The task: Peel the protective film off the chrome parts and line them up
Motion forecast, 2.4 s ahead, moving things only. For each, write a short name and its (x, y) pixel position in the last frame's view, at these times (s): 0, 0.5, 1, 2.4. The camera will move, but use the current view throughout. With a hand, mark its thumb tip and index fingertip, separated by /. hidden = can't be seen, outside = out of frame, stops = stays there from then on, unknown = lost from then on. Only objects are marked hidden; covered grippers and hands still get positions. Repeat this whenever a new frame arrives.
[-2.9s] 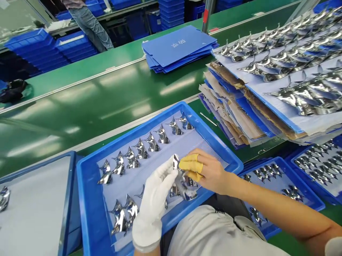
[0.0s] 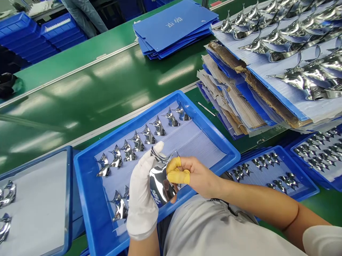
curved chrome part: (162, 180) (162, 186) (163, 180) (168, 187)
right hand: (166, 179)/(173, 181) (160, 198)/(168, 189) (169, 182)/(173, 182) (172, 184)/(177, 183)

